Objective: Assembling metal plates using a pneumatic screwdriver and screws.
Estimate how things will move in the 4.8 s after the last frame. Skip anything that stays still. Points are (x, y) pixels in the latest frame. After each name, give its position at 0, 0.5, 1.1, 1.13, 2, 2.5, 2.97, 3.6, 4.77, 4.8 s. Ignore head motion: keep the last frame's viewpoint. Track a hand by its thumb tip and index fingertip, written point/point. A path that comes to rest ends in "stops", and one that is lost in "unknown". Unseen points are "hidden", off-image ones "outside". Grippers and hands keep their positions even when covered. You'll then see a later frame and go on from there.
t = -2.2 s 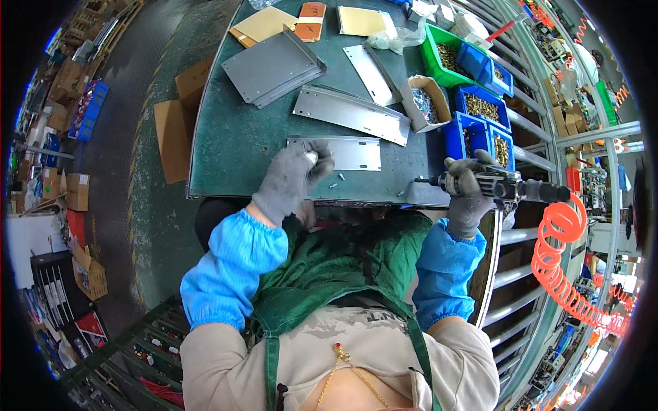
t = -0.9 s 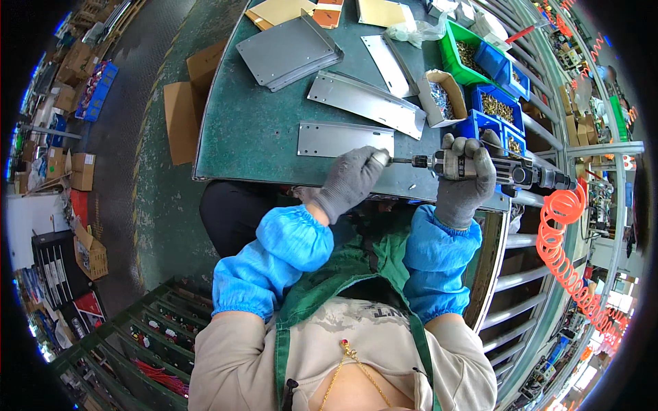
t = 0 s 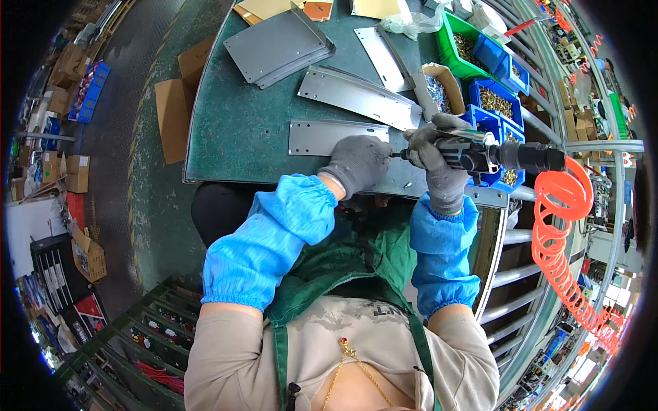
pneumatic screwdriver: (473, 155) (474, 162) (466, 135) (466, 135) (479, 99) (458, 134) (460, 133) (524, 178) (481, 128) (478, 126)
left hand: (385, 160)/(388, 152) (378, 164)/(384, 155) (378, 163)/(384, 152) (378, 163)/(384, 152) (496, 113)/(475, 77) (413, 125)/(410, 111) (363, 149)/(364, 137) (404, 184)/(402, 177) (380, 141)/(381, 133) (380, 141)/(382, 131)
right hand: (423, 145)/(436, 112) (418, 148)/(437, 115) (415, 137)/(424, 118) (415, 137)/(424, 117) (427, 145)/(454, 135) (400, 148)/(409, 110) (402, 140)/(411, 116) (491, 165)/(511, 120) (439, 114)/(452, 92) (432, 113)/(446, 91)

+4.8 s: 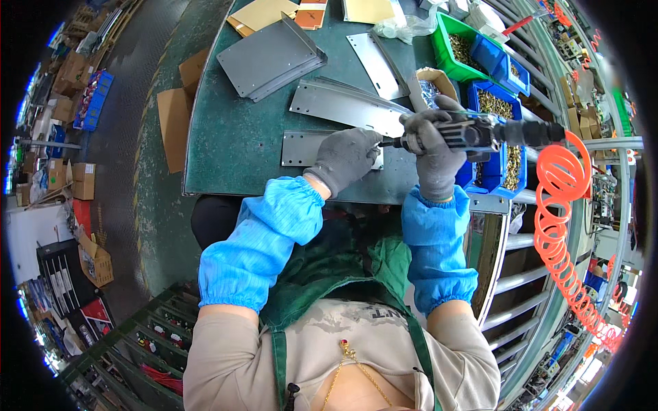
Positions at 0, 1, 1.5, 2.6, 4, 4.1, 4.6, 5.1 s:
pneumatic screwdriver: (473, 135) (506, 153) (445, 127) (339, 89) (306, 65) (324, 73) (393, 103) (365, 98)
left hand: (376, 150)/(378, 140) (374, 137)/(385, 139) (309, 143)/(319, 142) (306, 148)/(291, 125) (311, 150)/(293, 130) (310, 148)/(293, 130) (320, 167)/(321, 164) (274, 145)/(283, 152)
right hand: (425, 123)/(440, 98) (497, 139)/(498, 98) (427, 112)/(429, 69) (274, 111)/(285, 77) (264, 105)/(267, 76) (269, 105)/(275, 66) (339, 103)/(352, 54) (331, 87)/(342, 51)

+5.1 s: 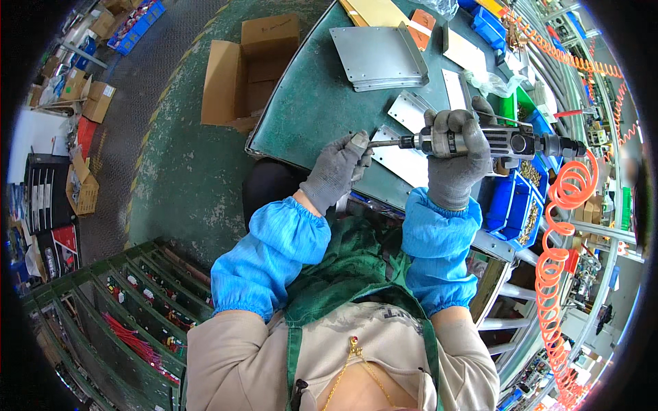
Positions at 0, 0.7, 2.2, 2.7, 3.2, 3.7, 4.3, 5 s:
pneumatic screwdriver: (488, 143) (478, 139) (522, 197) (521, 190) (520, 209) (528, 219) (531, 222) (533, 157)
left hand: (367, 138)/(369, 148) (378, 152)/(372, 141) (400, 159)/(408, 163) (396, 139)/(399, 148) (421, 150)/(422, 153) (435, 160)/(437, 166) (454, 167)/(452, 182) (453, 157)/(453, 147)
right hand: (474, 124)/(479, 97) (455, 121)/(464, 105) (517, 184)/(523, 151) (525, 178)/(529, 151) (516, 198)/(520, 172) (538, 211)/(544, 189) (540, 215)/(545, 198) (506, 136)/(516, 127)

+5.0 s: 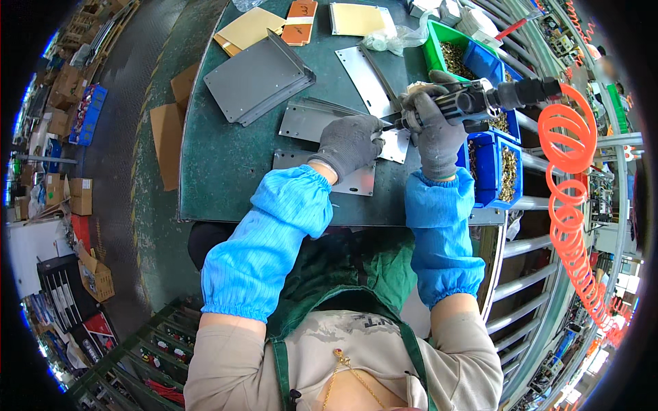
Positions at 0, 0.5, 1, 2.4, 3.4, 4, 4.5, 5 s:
pneumatic screwdriver: (468, 103) (444, 71) (507, 127) (500, 153) (490, 148) (500, 182) (498, 188) (495, 193)
left hand: (381, 141)/(378, 129) (383, 142)/(378, 128) (365, 129)/(371, 119) (371, 142)/(379, 146) (357, 156)/(354, 149) (339, 200)/(335, 195) (333, 200)/(332, 195) (340, 184)/(344, 183)
right hand: (419, 95)/(432, 75) (394, 88)/(403, 69) (477, 105)/(486, 75) (494, 138)/(495, 109) (483, 134)/(477, 117) (497, 169)/(501, 138) (495, 176)/(497, 145) (493, 180)/(494, 148)

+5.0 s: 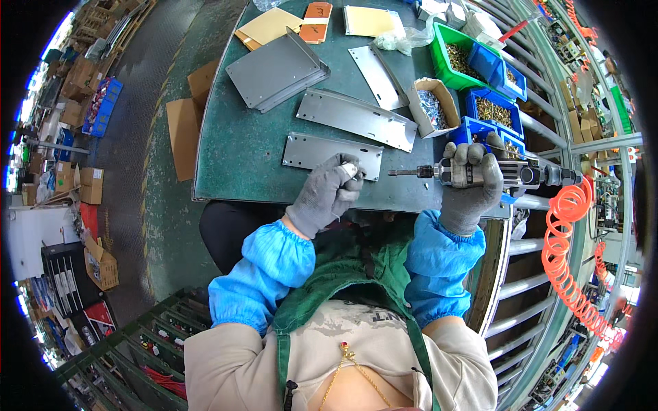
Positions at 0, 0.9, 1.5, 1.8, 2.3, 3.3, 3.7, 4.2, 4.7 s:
pneumatic screwdriver: (496, 174) (493, 160) (490, 151) (488, 136) (474, 120) (457, 110) (474, 105) (437, 100) (380, 85)
small silver screw: hidden (383, 157) (386, 147) (392, 135) hidden hidden hidden hidden hidden
left hand: (350, 167)/(353, 167) (364, 150)/(373, 146) (376, 145)/(383, 149) (387, 141)/(386, 136) (378, 136)/(384, 123) (312, 121)/(302, 125) (310, 136)/(300, 139) (270, 143)/(279, 133) (275, 138)/(287, 136)
right hand: (493, 160)/(493, 133) (492, 147)/(490, 121) (490, 138)/(488, 114) (474, 118)/(475, 100) (418, 113)/(429, 89) (411, 116)/(420, 86) (435, 98)/(445, 68) (412, 89)/(414, 47) (351, 75)/(358, 36)

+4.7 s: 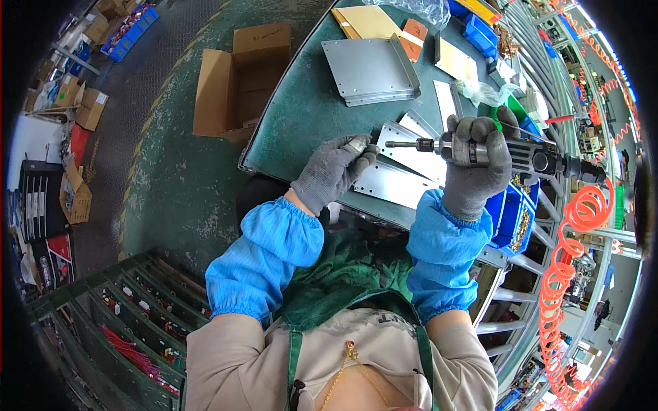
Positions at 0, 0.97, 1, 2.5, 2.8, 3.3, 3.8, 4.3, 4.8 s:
pneumatic screwdriver: (507, 155) (485, 145) (485, 145) (472, 139) (457, 142) (441, 133) (485, 138) (507, 144) (505, 143)
long silver metal plate: (414, 154) (414, 154) (414, 154) (403, 152) (393, 157) (388, 157) (413, 158) stops
left hand: (360, 137)/(369, 140) (376, 145)/(380, 142) (376, 144)/(380, 141) (371, 152)/(366, 141) (381, 137)/(377, 129) (383, 134)/(372, 128) (370, 129)/(381, 127) (373, 121)/(383, 123) (388, 120)/(389, 138)
right hand: (498, 139)/(501, 105) (467, 128)/(460, 115) (468, 126)/(463, 113) (430, 125)/(442, 101) (398, 137)/(412, 105) (378, 144)/(385, 119) (448, 130)/(457, 85) (500, 130)/(503, 99) (500, 127)/(501, 103)

